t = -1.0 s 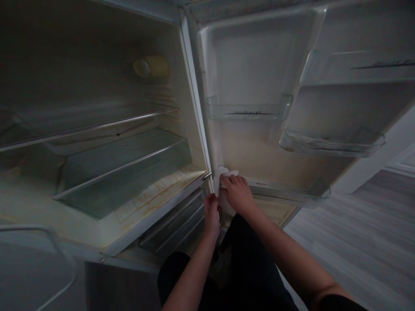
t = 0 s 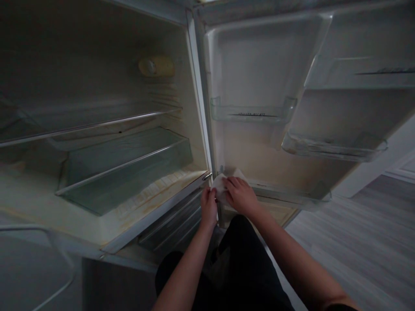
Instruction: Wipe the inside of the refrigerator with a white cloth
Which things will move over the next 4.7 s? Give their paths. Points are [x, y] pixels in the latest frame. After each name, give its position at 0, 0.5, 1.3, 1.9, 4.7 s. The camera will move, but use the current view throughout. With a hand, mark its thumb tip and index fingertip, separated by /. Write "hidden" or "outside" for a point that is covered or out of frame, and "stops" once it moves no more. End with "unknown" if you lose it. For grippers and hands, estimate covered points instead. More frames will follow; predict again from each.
white cloth: [225, 184] [259, 179] [308, 171] [307, 187] [200, 259]
white refrigerator door with clear shelves: [296, 112] [296, 112] [285, 102] [284, 104] [68, 155]
left hand: [216, 188]/[215, 193] [223, 188]/[222, 181] [239, 186]/[238, 178] [238, 187]/[235, 178] outside/[101, 258]
right hand: [227, 192]/[223, 180] [226, 186]/[224, 183] [314, 176]/[311, 168] [312, 178]/[305, 178] [203, 275]/[187, 231]

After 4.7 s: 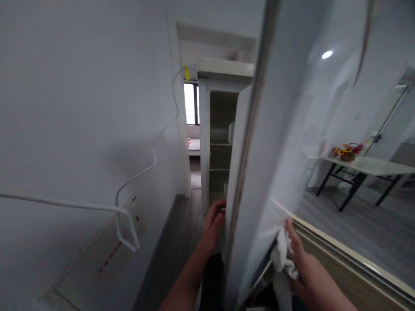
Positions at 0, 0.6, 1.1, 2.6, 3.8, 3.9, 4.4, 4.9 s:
white cloth: [282, 259] [261, 272] [258, 278] [260, 263] [270, 279] [291, 280] [275, 282] outside
white refrigerator door with clear shelves: [263, 155] [258, 148] [254, 145] [250, 158] stops
left hand: [221, 216]/[230, 208] [218, 206]/[198, 191] [218, 201]/[196, 187] [261, 254]/[266, 255] [302, 300]/[296, 282] [286, 289]/[284, 273] [247, 239]/[245, 238] [236, 224]/[237, 223]
right hand: [282, 274]/[275, 230] [269, 287]/[252, 252] [270, 292]/[252, 263] [264, 272]/[256, 268] unknown

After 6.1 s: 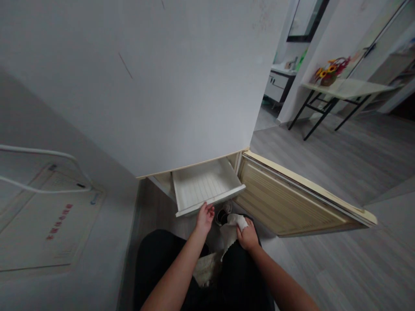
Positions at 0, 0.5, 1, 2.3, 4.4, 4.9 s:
white cloth: [231, 230] [232, 232] [214, 229] [232, 176] hidden hidden
left hand: [207, 203]/[207, 204] [212, 210]/[213, 210] [205, 212]/[196, 210] [196, 203]/[191, 200] [187, 207]/[188, 196] [189, 205]/[189, 198]
right hand: [237, 227]/[236, 222] [239, 227]/[237, 222] [219, 226]/[218, 221] [213, 179]/[216, 175] unknown

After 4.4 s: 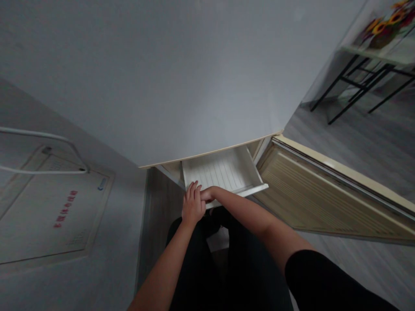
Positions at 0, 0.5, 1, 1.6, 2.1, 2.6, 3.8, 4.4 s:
white cloth: hidden hidden [239, 162] [211, 171] [219, 165] hidden [200, 175] [229, 166]

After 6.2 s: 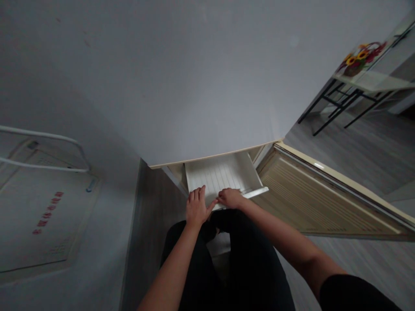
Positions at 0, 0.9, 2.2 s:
white cloth: hidden [181, 196] [292, 204]
left hand: [213, 198]/[204, 186] [182, 216]/[181, 210] [193, 197]/[186, 189]

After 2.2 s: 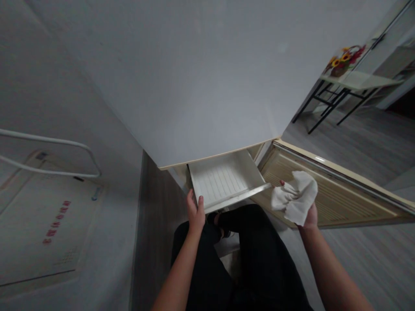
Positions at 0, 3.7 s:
white cloth: [295, 197] [253, 202]
left hand: [200, 197]/[192, 190] [210, 194]/[200, 188]
right hand: [310, 190]/[284, 184] [249, 197]/[248, 198]

